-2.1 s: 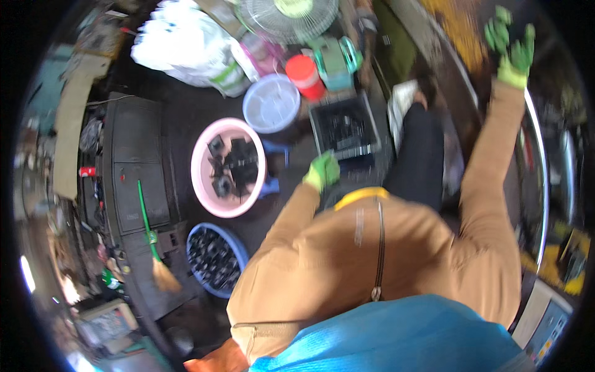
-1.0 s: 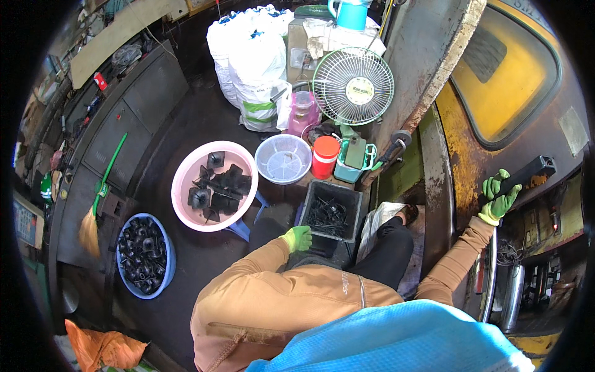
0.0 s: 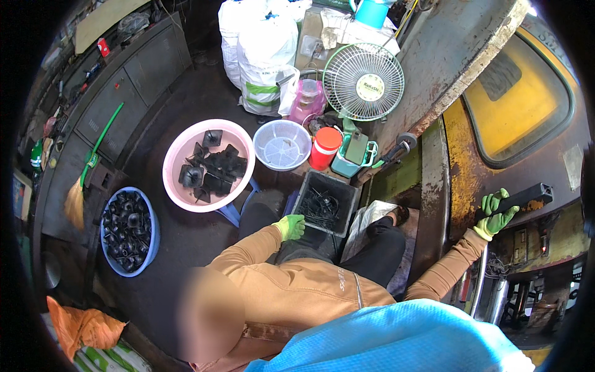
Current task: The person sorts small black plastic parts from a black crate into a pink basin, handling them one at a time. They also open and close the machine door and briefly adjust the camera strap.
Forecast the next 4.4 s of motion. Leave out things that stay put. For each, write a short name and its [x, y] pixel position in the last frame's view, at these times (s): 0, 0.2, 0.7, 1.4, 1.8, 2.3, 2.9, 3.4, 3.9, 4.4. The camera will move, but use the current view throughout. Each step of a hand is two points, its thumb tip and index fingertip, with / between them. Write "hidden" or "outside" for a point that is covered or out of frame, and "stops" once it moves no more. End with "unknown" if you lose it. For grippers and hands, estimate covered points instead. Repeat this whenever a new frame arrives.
yellow sliding machine door with window and black handle: [511, 127] [513, 127] [514, 126] [517, 126] [518, 128] [510, 133] [507, 139] stops
right hand: [517, 209]/[502, 189] [517, 209]/[502, 189] [519, 207]/[504, 189] [518, 201]/[506, 177] [515, 202]/[504, 178] [510, 202]/[495, 194] stops

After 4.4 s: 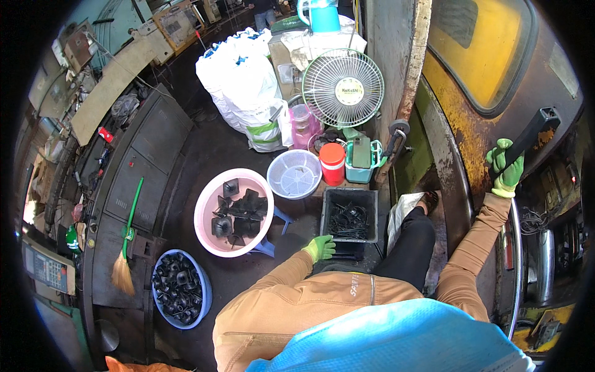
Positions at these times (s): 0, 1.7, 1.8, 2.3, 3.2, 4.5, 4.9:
yellow sliding machine door with window and black handle: [491, 77] [492, 78] [492, 79] [492, 76] [495, 93] [498, 108] [498, 108]

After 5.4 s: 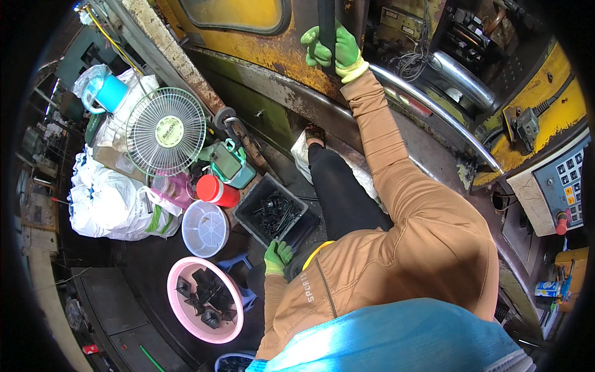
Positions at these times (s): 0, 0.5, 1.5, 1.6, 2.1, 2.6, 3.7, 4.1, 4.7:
yellow sliding machine door with window and black handle: [265, 20] [265, 21] [269, 30] [229, 17] stops
right hand: [329, 20]/[305, 42] [330, 20]/[304, 41] [332, 22]/[304, 36] [317, 34]/[310, 32] [279, 214]/[270, 199] [277, 212]/[277, 204] [292, 205]/[290, 195] stops

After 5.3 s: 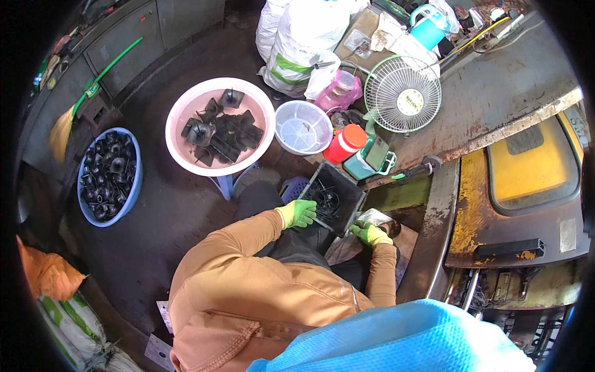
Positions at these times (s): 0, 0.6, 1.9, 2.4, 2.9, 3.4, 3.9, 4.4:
left hand: [315, 203]/[316, 211] [308, 202]/[310, 210] [301, 200]/[301, 207] stops

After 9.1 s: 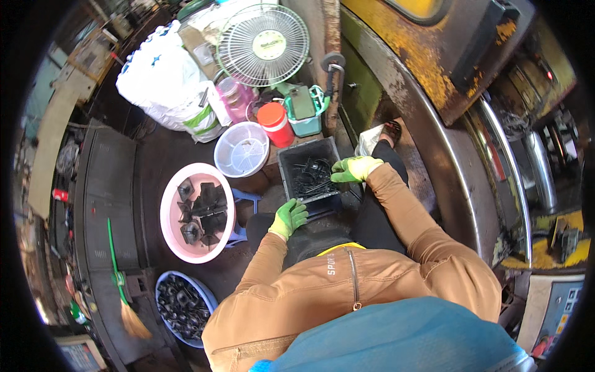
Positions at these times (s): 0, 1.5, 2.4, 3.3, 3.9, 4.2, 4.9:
right hand: [334, 181]/[336, 170] [340, 175]/[340, 165] [340, 175]/[340, 164] [345, 175]/[343, 169] [343, 173]/[342, 166] [342, 174]/[341, 167] [331, 156]/[327, 140]

